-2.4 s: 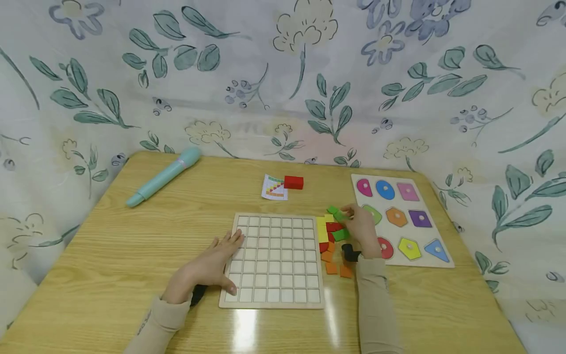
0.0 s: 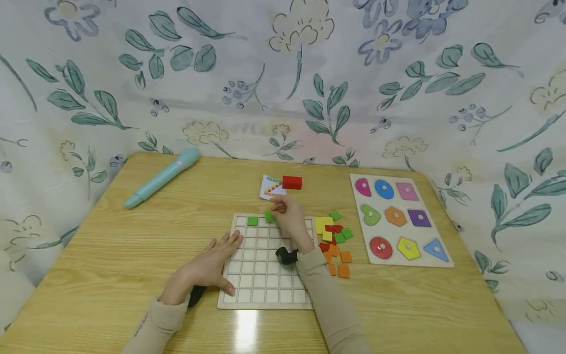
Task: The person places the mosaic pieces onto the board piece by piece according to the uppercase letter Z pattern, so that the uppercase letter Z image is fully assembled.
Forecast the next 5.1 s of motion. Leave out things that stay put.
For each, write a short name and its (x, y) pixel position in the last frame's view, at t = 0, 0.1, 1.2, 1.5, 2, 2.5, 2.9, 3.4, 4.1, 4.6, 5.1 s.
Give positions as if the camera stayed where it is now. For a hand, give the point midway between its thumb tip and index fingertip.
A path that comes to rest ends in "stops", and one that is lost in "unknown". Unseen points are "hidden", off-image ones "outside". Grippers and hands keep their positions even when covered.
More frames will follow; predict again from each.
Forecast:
green square tile: (335, 215) (335, 215) (335, 215) (337, 215) (318, 208) (279, 219) (275, 222) stops
green square tile: (347, 233) (347, 233) hidden hidden hidden hidden hidden hidden (348, 230) (317, 212) (285, 222)
right hand: (266, 207) (262, 209) (333, 202) (330, 210) (313, 200) (272, 208) (269, 210) (321, 201) (342, 226) (315, 206) (281, 214)

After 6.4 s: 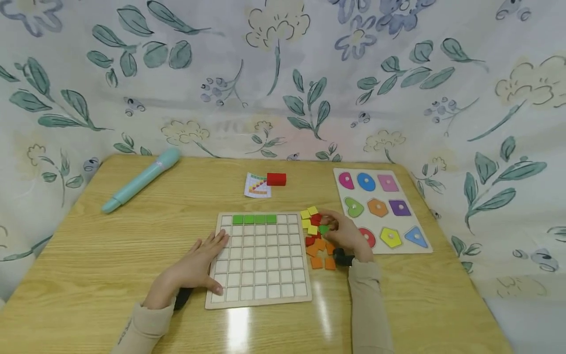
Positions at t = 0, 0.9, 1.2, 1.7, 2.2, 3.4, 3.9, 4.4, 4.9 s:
green square tile: (325, 229) (323, 219) (304, 213) (281, 219) stops
yellow square tile: (305, 214) (305, 214) (305, 214) (305, 214) (305, 214) (292, 214) (271, 229) stops
right hand: (317, 223) (319, 210) (303, 202) (277, 210) (292, 205) (289, 206) (263, 220) (292, 210) (298, 211)

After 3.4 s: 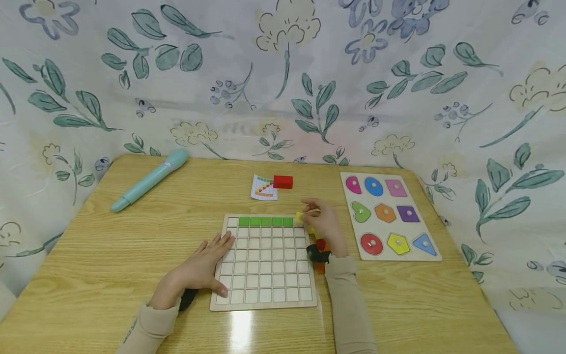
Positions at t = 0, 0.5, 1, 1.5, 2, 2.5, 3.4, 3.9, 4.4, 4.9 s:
yellow square tile: (299, 217) (277, 232) stops
yellow square tile: (316, 215) (316, 215) (316, 215) (315, 220) (283, 230) (266, 243) stops
right hand: (296, 209) (269, 223) (298, 213) (304, 214) (274, 222) (258, 231) (309, 220) (320, 220) (319, 223) (318, 217)

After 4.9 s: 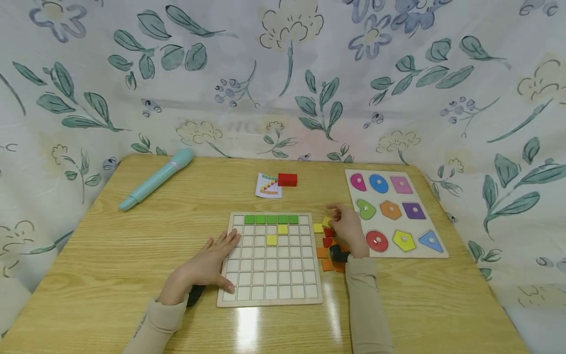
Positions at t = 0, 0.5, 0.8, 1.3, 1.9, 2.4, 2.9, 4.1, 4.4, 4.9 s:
yellow square tile: (326, 221) (317, 219) (315, 215) (267, 241) (261, 250) stops
yellow square tile: (318, 228) (318, 228) (318, 228) (318, 228) (318, 228) (320, 234) (320, 230) (248, 265) stops
right hand: (323, 215) (312, 214) (310, 211) (262, 230) (261, 234) (315, 229) (314, 223) (240, 255) (241, 252) (291, 225)

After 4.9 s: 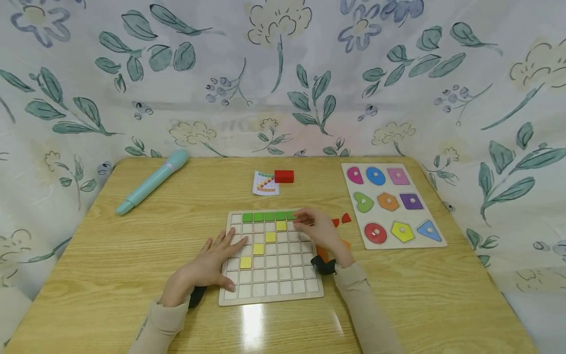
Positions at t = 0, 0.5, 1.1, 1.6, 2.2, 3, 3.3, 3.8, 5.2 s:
orange square tile: (335, 241) (335, 241) (336, 241) (334, 229) (252, 266) (245, 272) stops
orange square tile: (347, 246) (347, 246) (347, 246) (347, 246) (347, 246) (347, 246) (347, 246) (347, 246) (300, 242)
left hand: (235, 263) (237, 267) (231, 259) (231, 259) (231, 260) (229, 258) (227, 252) (229, 246) (230, 247)
right hand: (288, 222) (336, 213) (331, 235) (323, 224) (247, 254) (269, 239) (308, 230) (340, 225) (294, 242)

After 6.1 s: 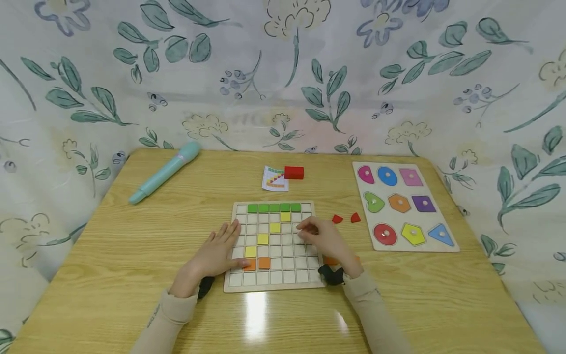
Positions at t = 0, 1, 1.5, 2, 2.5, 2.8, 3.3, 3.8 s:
orange square tile: (331, 248) (331, 248) (331, 248) (330, 246) (332, 241) (325, 236) (275, 264) (276, 263)
right hand: (292, 233) (261, 253) (321, 237) (322, 241) (321, 240) (317, 235) (269, 260) (277, 252)

